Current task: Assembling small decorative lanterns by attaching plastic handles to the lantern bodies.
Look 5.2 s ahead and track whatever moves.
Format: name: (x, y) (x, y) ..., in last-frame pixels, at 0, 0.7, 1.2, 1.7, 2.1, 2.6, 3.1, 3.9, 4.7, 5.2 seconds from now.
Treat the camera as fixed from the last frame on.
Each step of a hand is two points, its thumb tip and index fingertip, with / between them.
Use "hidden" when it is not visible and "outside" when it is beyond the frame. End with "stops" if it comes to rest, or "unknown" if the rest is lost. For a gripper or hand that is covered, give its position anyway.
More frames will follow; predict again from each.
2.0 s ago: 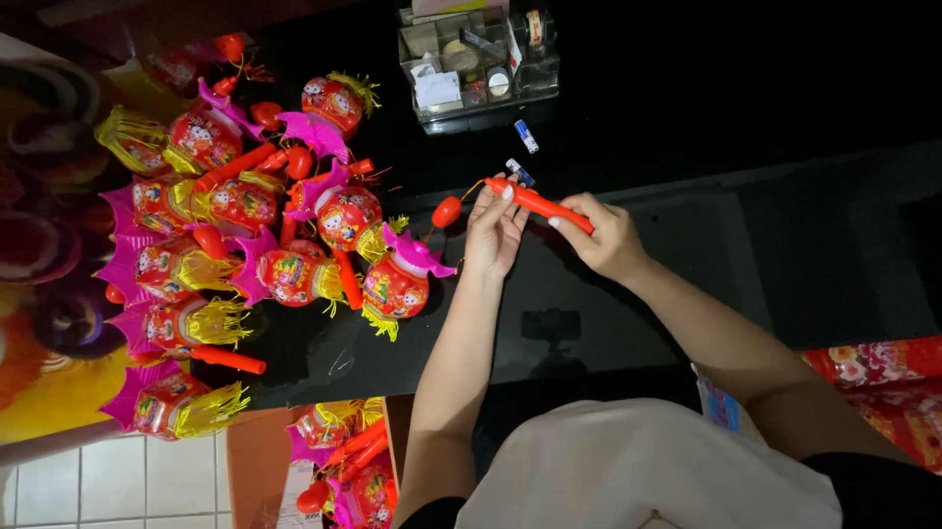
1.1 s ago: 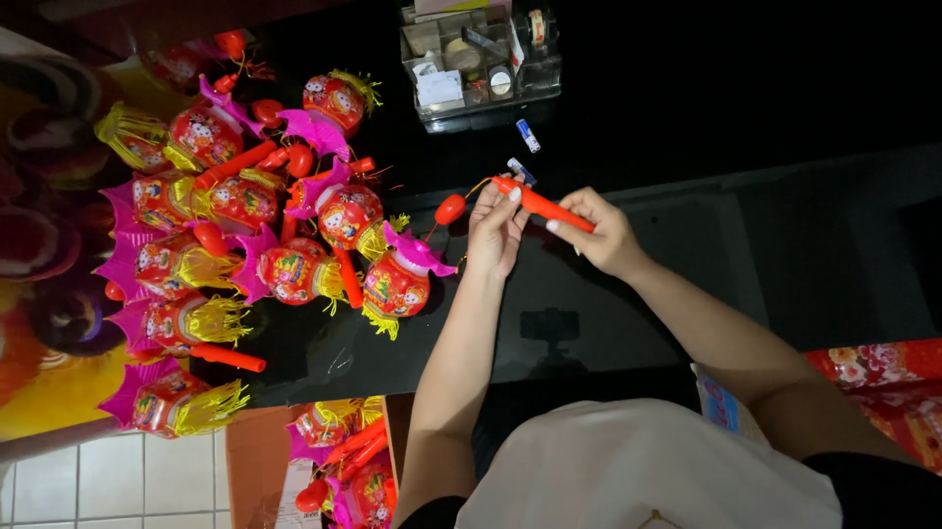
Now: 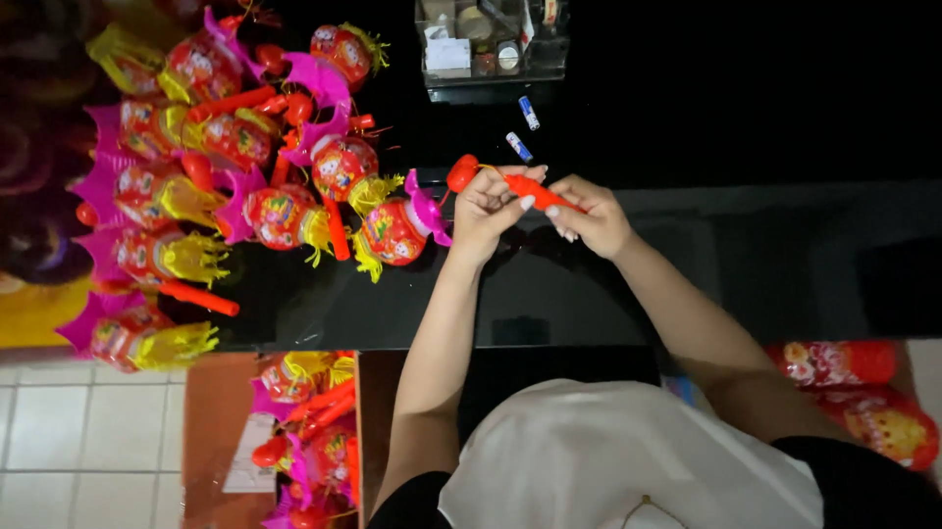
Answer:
red lantern with pink roof and yellow tassel: (397, 231) (505, 359) (342, 417) (305, 379) stops
red plastic handle stick: (546, 197) (564, 270) (364, 378) (324, 357) stops
red lantern with pink roof and yellow tassel: (344, 166) (344, 166) (344, 166) (344, 166) (344, 166) (362, 150) (454, 262) (513, 207) (524, 270) (483, 240)
red plastic handle stick: (336, 228) (336, 228) (336, 228) (336, 228) (352, 204) (379, 165) (417, 112) (564, 126) (541, 159) (618, 178)
left hand: (538, 201)/(525, 171) (498, 443)/(437, 331) (306, 455)/(317, 445) (346, 383)/(260, 431) (427, 183)/(332, 180) (396, 141)/(294, 143) (478, 318)/(414, 198) (486, 268)/(516, 169) (486, 291)/(537, 209) (470, 238)/(514, 158)
right hand: (550, 211)/(547, 203) (580, 284)/(516, 257) (374, 396)/(365, 382) (379, 401)/(363, 390) (526, 238)/(521, 228) (521, 246)/(519, 224) (527, 248)/(605, 174) (578, 190)/(589, 127) (567, 172)/(557, 161) (586, 172)/(594, 164)

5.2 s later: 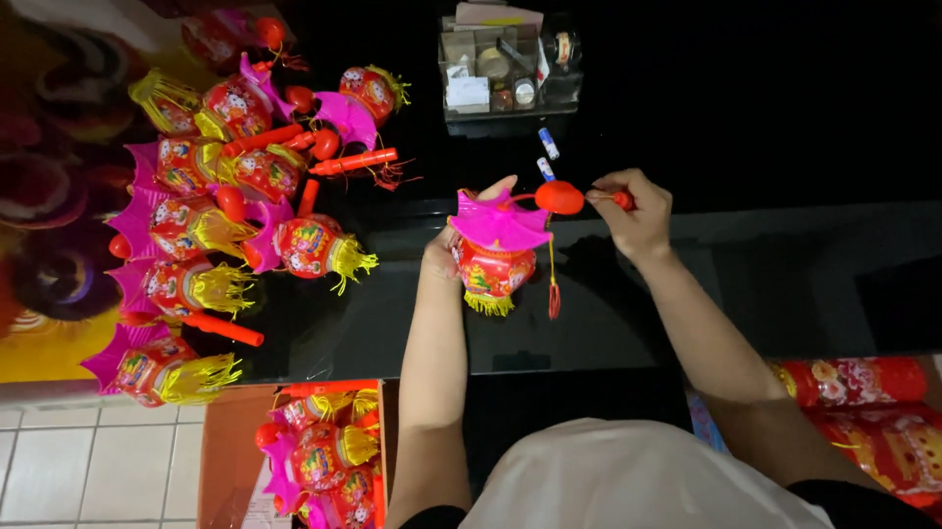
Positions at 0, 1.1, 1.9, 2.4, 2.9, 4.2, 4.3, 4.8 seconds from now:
red lantern with pink roof and yellow tassel: (495, 259) (509, 225) (514, 205) (519, 211) (517, 214) (555, 222) (556, 209) (524, 204)
red plastic handle stick: (621, 198) (576, 213) (574, 217) (575, 212) (574, 211) (593, 204) (599, 193) (569, 225)
left hand: (482, 257)/(521, 180) (493, 202)/(515, 193) (527, 258)/(521, 201) (527, 257)/(524, 199) (522, 259)/(517, 204) (543, 256)/(548, 214) (539, 237)/(537, 201) (552, 221)/(498, 182)
right hand: (592, 192)/(599, 184) (575, 201)/(553, 182) (568, 220)/(563, 208) (565, 220)/(563, 206) (561, 221)/(564, 210) (596, 212)/(585, 199) (597, 205)/(589, 191) (554, 225)/(559, 217)

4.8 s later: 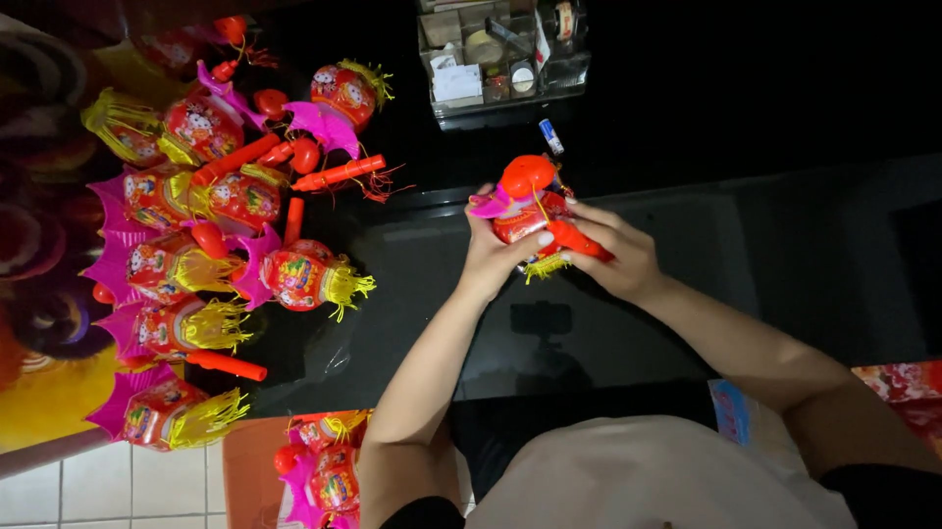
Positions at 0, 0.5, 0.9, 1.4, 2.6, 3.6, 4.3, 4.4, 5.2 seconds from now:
red lantern with pink roof and yellow tassel: (525, 223) (509, 228) (507, 220) (484, 287) (440, 238) stops
red plastic handle stick: (578, 241) (615, 211) (610, 223) (581, 228) (564, 210) (562, 214) (567, 203) stops
left hand: (559, 239)/(496, 189) (484, 219)/(533, 224) (457, 205)/(517, 201) (481, 256)/(438, 212) (560, 210)/(562, 180) (539, 203)/(540, 182) (532, 196)/(533, 178) (531, 195)/(533, 177) (525, 190)/(527, 174)
right hand: (562, 244)/(567, 238) (628, 191)/(597, 207) (623, 200)/(592, 216) (587, 221)/(570, 214) (579, 221)/(571, 234) (586, 222)/(573, 235) (598, 206)/(595, 233) (598, 206)/(601, 237) (586, 215)/(590, 200)

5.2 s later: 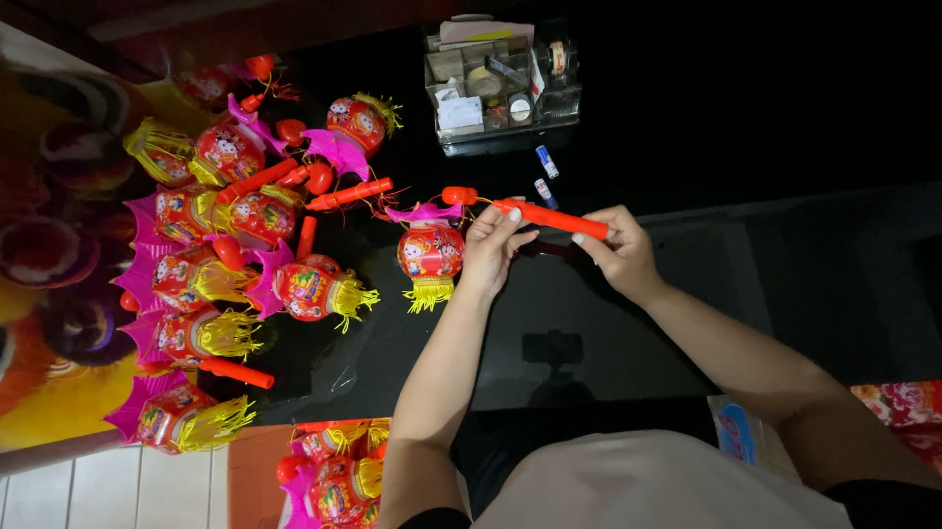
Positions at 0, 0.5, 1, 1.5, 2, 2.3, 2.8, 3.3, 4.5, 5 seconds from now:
red plastic handle stick: (558, 220) (560, 220) (556, 227) (562, 231) (563, 232) (560, 233) (564, 234) (577, 220) (531, 232) (533, 235)
blue and white battery: (545, 193) (545, 193) (545, 193) (545, 193) (545, 193) (545, 193) (545, 193) (545, 193) hidden (555, 170)
left hand: (519, 213)/(522, 198) (523, 215)/(526, 199) (529, 217)/(531, 202) (534, 218)/(534, 210) (539, 221)/(537, 216) (534, 220)/(532, 215) (534, 216)/(530, 216) (522, 210)/(519, 211) (534, 217)/(510, 215) (537, 224)/(511, 219)
right hand: (576, 236)/(581, 223) (584, 231)/(581, 217) (582, 232)/(570, 239) (575, 244)/(567, 224) (564, 250)/(573, 230) (569, 244)/(558, 236) (562, 246)/(567, 230) (575, 235)/(575, 209) (543, 184)/(538, 164) (554, 165)/(549, 143)

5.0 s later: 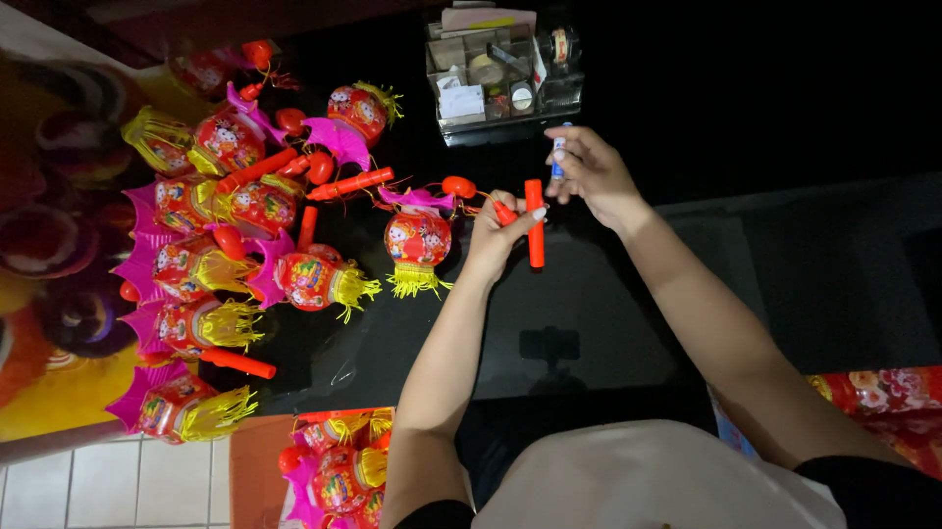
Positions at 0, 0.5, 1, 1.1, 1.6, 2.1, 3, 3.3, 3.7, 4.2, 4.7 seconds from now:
red plastic handle stick: (536, 223) (541, 225) (537, 219) (536, 219) (539, 221) (540, 222) (537, 223) (538, 224) (537, 229) (518, 202) (552, 228)
blue and white battery: (567, 126) (567, 126) (567, 126) (543, 136) (535, 135) (553, 170) (562, 165) (568, 172) (525, 179) (487, 186) (497, 222)
left hand: (539, 212)/(514, 208) (552, 221)/(521, 211) (544, 217)/(514, 211) (551, 215)/(516, 209) (554, 214)/(520, 210) (551, 217)/(518, 212) (548, 217)/(516, 213) (550, 221)/(518, 215) (552, 226)/(518, 219) (517, 196)/(491, 211) (517, 196)/(517, 197)
right hand: (556, 153)/(552, 131) (542, 168)/(543, 140) (549, 167)/(553, 119) (546, 172)/(548, 137) (520, 178)/(514, 153) (556, 174)/(553, 160) (545, 165)/(543, 163) (539, 186)/(540, 169) (531, 195)/(524, 187) (513, 223)/(508, 172) (547, 238)/(543, 210)

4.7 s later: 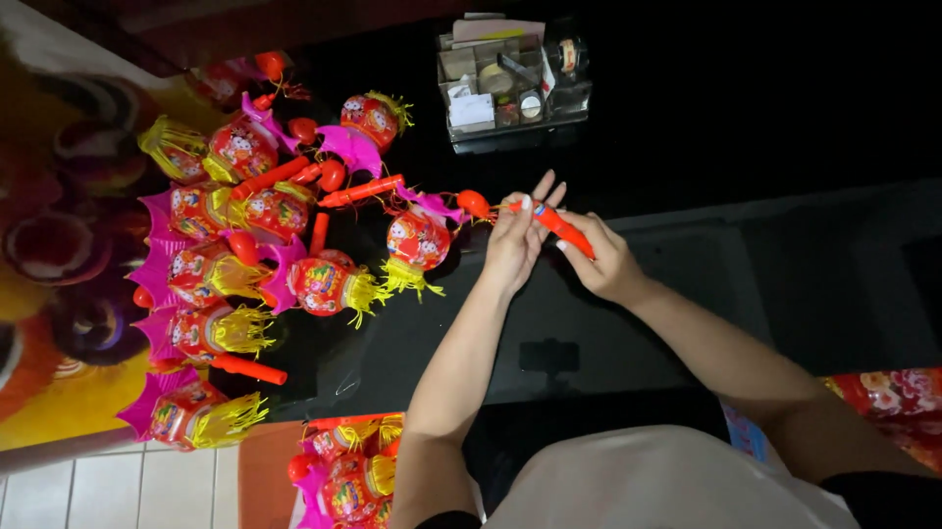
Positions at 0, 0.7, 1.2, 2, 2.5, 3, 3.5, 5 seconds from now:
left hand: (530, 201)/(530, 202) (543, 209)/(537, 190) (552, 209)/(545, 187) (546, 219)/(538, 203) (550, 218)/(539, 184) (558, 227)/(550, 198) (563, 230)/(552, 200) (559, 219)/(549, 216)
right hand: (560, 242)/(556, 214) (567, 235)/(564, 214) (569, 243)/(571, 227) (567, 242)/(576, 230) (580, 225)/(569, 219) (579, 233)/(578, 228) (581, 236)/(578, 235) (570, 235)/(574, 220)

